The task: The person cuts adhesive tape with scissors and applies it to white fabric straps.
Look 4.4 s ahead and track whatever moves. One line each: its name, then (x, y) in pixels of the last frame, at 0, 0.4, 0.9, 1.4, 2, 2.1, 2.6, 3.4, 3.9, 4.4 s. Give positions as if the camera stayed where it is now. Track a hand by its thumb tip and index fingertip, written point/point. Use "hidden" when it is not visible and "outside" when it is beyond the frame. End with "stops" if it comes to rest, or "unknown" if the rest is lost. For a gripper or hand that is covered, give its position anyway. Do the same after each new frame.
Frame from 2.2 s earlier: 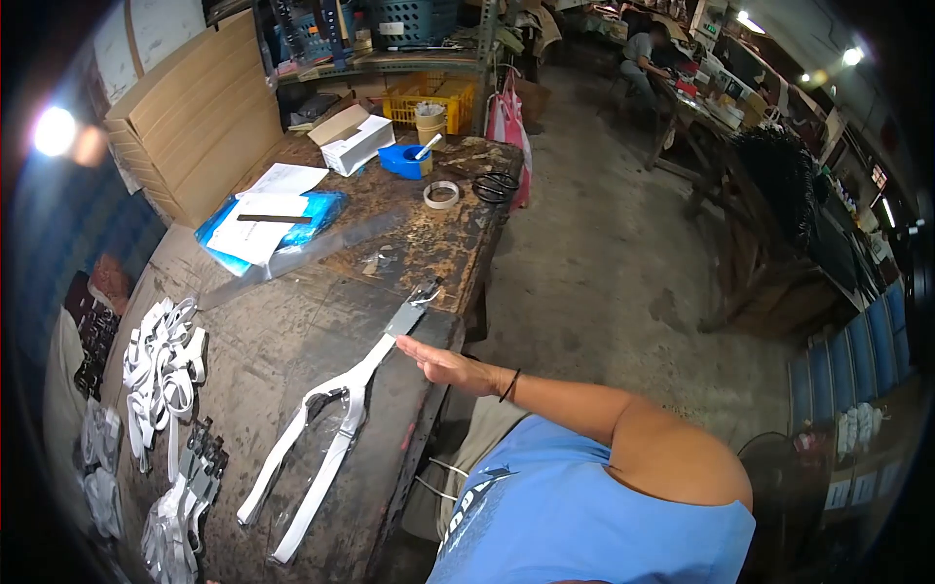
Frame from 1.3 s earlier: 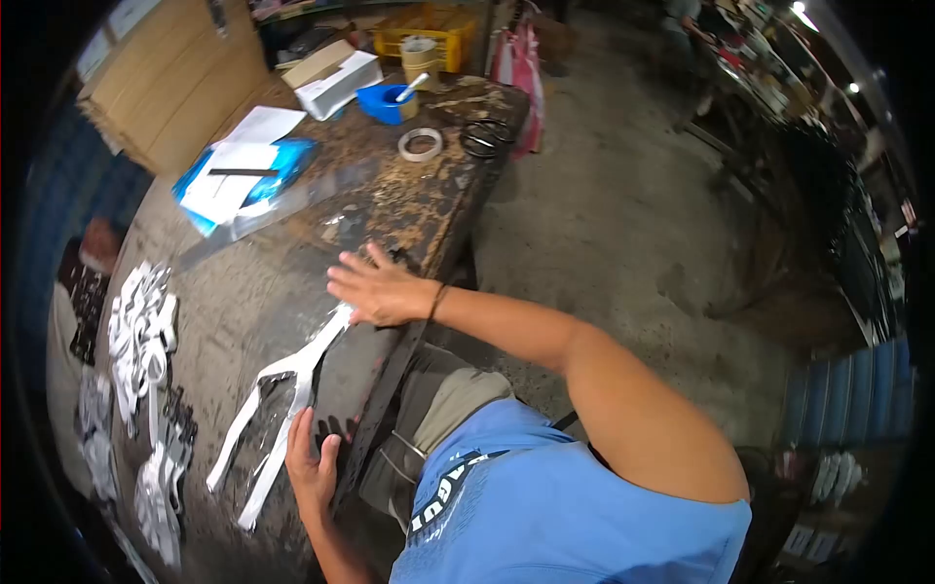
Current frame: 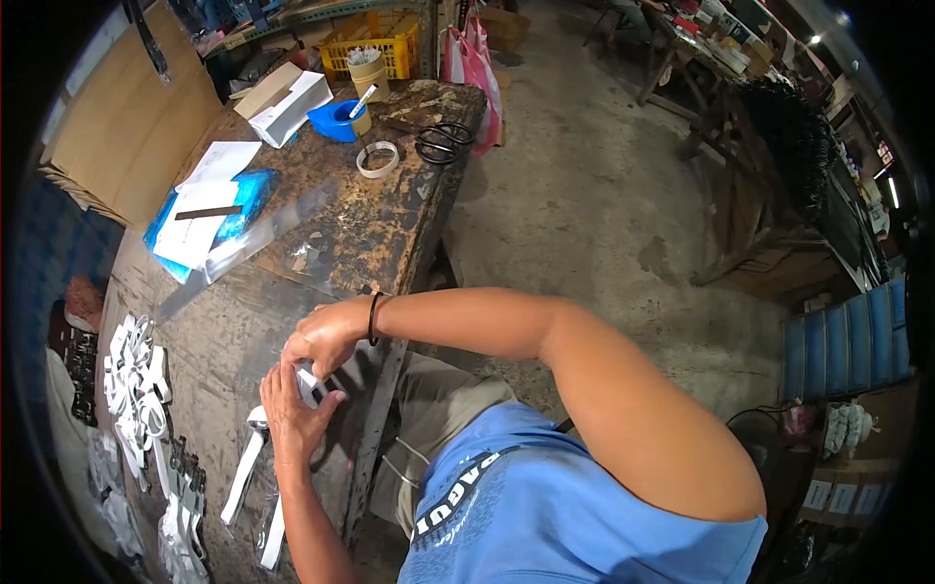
white suspenders in clear plastic sleeve: (299, 388) (289, 388) (270, 389) (144, 467) (122, 537) (141, 552) (164, 537) (149, 511) hidden hidden
left hand: (326, 394)/(292, 358) (311, 407)/(283, 345) (308, 515)/(346, 445) (213, 571)/(244, 521) outside outside (183, 583)/(170, 574) (154, 528)/(136, 524) (72, 429)/(69, 414) (129, 486)/(99, 446)
right hand: (325, 378)/(308, 365) (308, 361)/(282, 350) (254, 338)/(194, 317) (66, 267)/(76, 238) unknown

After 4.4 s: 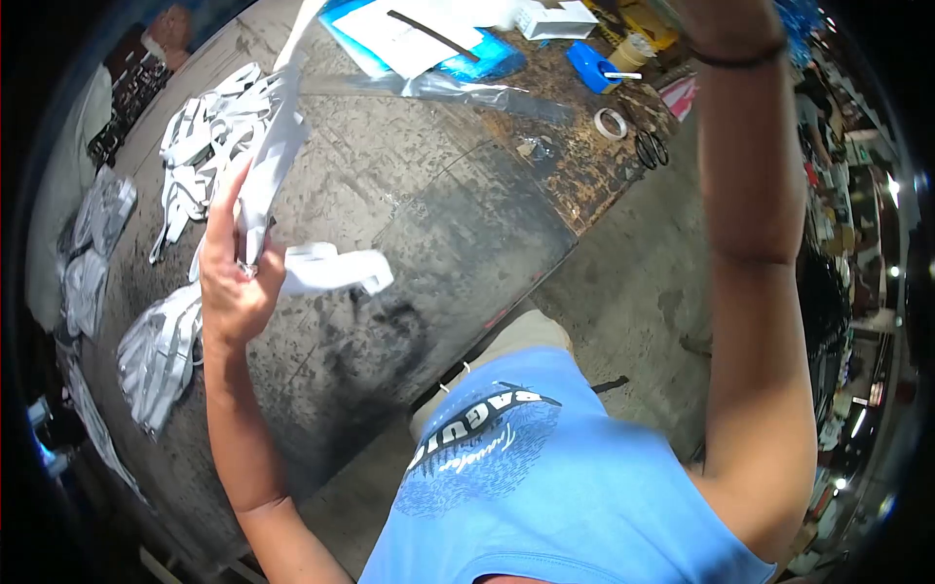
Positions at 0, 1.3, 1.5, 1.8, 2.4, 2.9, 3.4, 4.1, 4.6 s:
white Y-shaped suspenders: (272, 168) (415, 270) stops
clear plastic sleeve: hidden hidden hidden hidden hidden (473, 93) (493, 94) (568, 92) (516, 144)
left hand: (262, 264)/(243, 190) (470, 306)/(438, 283) unknown
right hand: outside (540, 189)/(537, 156) (515, 175)/(505, 146) (512, 145)/(509, 120) (495, 155)/(497, 121) (545, 107)/(553, 98) (550, 109)/(551, 99) (616, 105)/(614, 104) (648, 152)/(654, 126)

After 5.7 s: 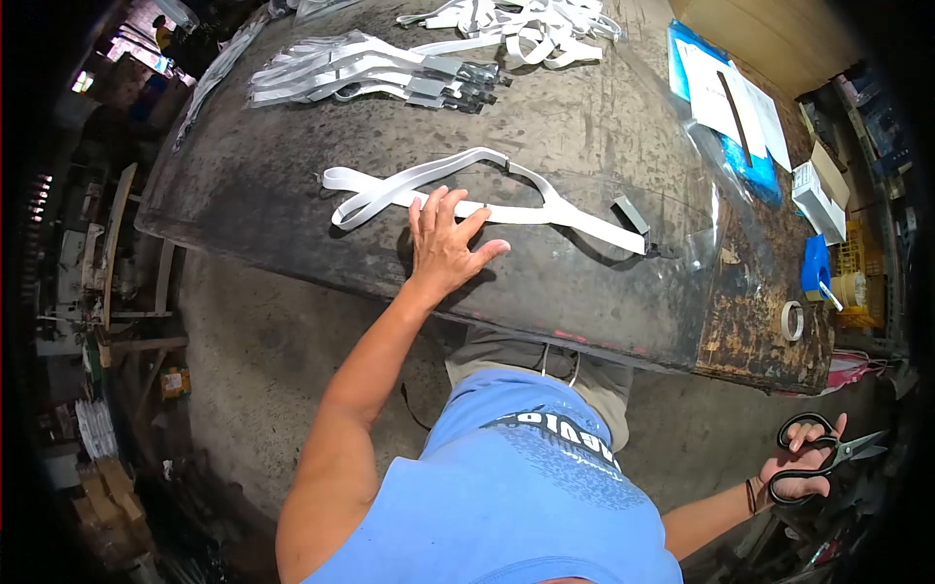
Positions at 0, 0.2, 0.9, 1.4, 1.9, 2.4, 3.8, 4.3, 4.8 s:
black scissors: (821, 456) (816, 460) (792, 471) (805, 391) (797, 276) (786, 251) (809, 288) (801, 310) (750, 356)
clear plastic sleeve: (709, 219) (709, 219) (709, 219) (732, 233) (781, 228) (788, 237) (772, 281) (757, 273) (756, 250)
left hand: (504, 249)/(485, 216) (512, 250)/(495, 207) (628, 291)/(630, 262) (682, 232)/(691, 227) (792, 239)/(793, 212) (797, 245)/(807, 225) (782, 272)/(772, 276) (771, 288)/(761, 292) (783, 283)/(772, 288)
right hand: (824, 493)/(839, 409) (820, 499)/(837, 412) (790, 501)/(803, 435) (790, 379)/(811, 359) (768, 267)/(804, 251) (768, 251)/(804, 238) (793, 278)/(813, 265) (785, 297)/(801, 287) (756, 358)/(750, 336)

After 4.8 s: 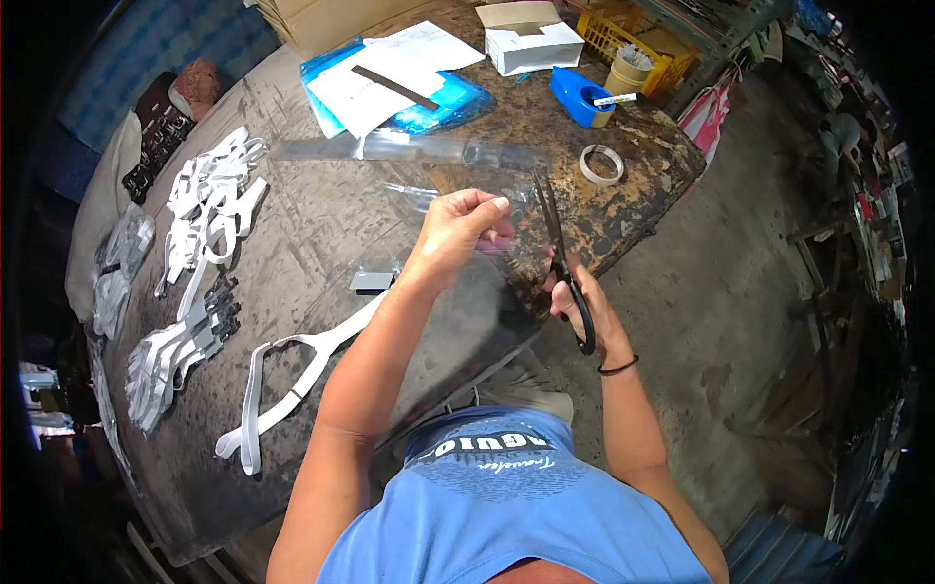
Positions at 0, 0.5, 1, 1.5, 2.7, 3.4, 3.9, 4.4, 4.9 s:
black scissors: (562, 270) (559, 274) (562, 273) (563, 269) (563, 229) (572, 233) stops
clear plastic sleeve: (453, 207) (453, 206) (455, 205) (462, 202) (434, 207) (342, 267) (329, 271) (339, 231) (339, 231)
clear plastic sleeve: hidden hidden hidden hidden hidden hidden hidden (460, 152) (474, 130)
left hand: (503, 199)/(504, 211) (516, 204)/(515, 214) (523, 205)/(520, 218) (532, 207)/(530, 220) (483, 207)/(482, 220) (319, 265)/(317, 261) (196, 328)/(190, 323) (274, 209)/(266, 171) (481, 128)/(475, 122)
right hand: (552, 283)/(549, 252) (549, 297)/(550, 257) (551, 296)/(553, 256) (548, 286)/(555, 252) (567, 233)/(577, 202) (591, 52)/(589, 52) (418, 181)/(430, 179) (522, 145)/(531, 138) (510, 107)/(514, 99)

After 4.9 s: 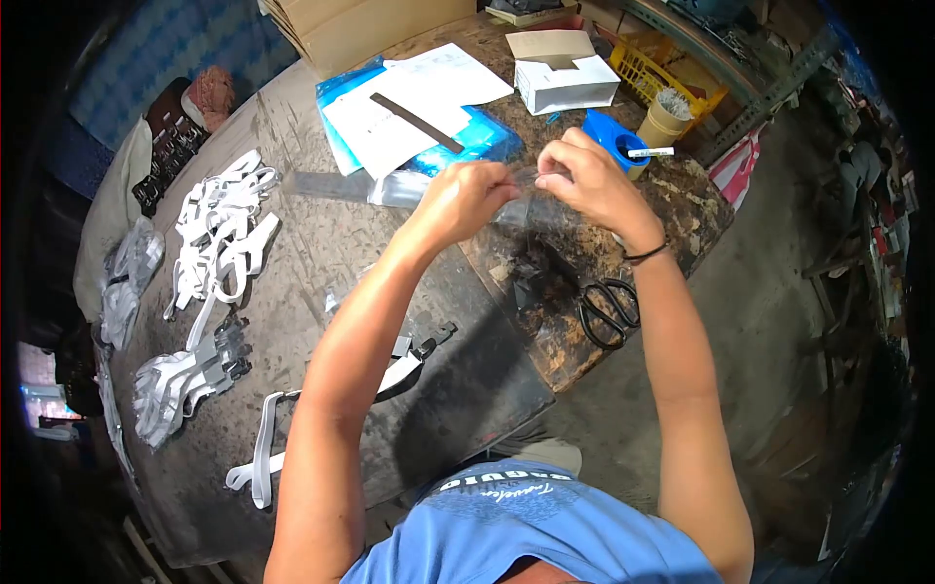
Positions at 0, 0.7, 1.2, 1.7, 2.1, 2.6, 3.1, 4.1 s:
black scissors: (602, 307) (588, 303) (595, 320) (594, 319) (585, 319) (584, 319) stops
clear plastic sleeve: (504, 201) (468, 263) (475, 263) (487, 258) stops
left hand: (513, 199)/(505, 188) (517, 265)/(522, 276) (527, 270)/(530, 286) (535, 264)/(536, 279) (540, 265)/(540, 281) (542, 266)/(541, 281) stops
right hand: (547, 178)/(552, 169) (607, 314)/(607, 277) (580, 320)/(596, 283) (590, 329)/(578, 301) (582, 333)/(573, 300) (580, 334)/(572, 302) (572, 339)/(571, 303) (569, 328)/(567, 301)

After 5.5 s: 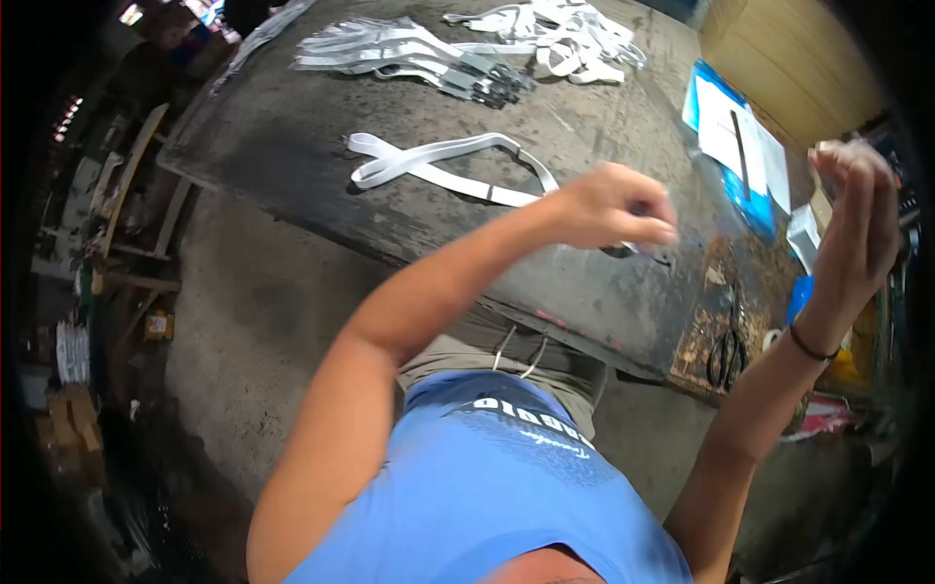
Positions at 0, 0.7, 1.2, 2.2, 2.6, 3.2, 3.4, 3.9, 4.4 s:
white Y-shaped suspenders: (475, 182) (475, 182) (475, 182) (475, 182) (475, 182) (475, 182) (475, 182) (475, 182) (497, 195)
clear plastic sleeve: (679, 245) (389, 274) (400, 251) (418, 236) (443, 237) (457, 240) (454, 246) (397, 216) (368, 211)
left hand: (666, 241)/(658, 237) (401, 295)/(409, 254) (410, 254)/(416, 258) (429, 230)/(434, 232) (448, 229)/(446, 240) (461, 231)/(463, 241) (461, 235)/(468, 238) (399, 217)/(406, 219) (359, 208)/(367, 210)
right hand: (853, 166)/(834, 159) (401, 248)/(406, 248) (398, 223)/(406, 224) (417, 197)/(436, 206) (446, 199)/(462, 206) (462, 198)/(475, 207) (455, 198)/(470, 213) (389, 186)/(406, 193) (386, 172)/(386, 152)

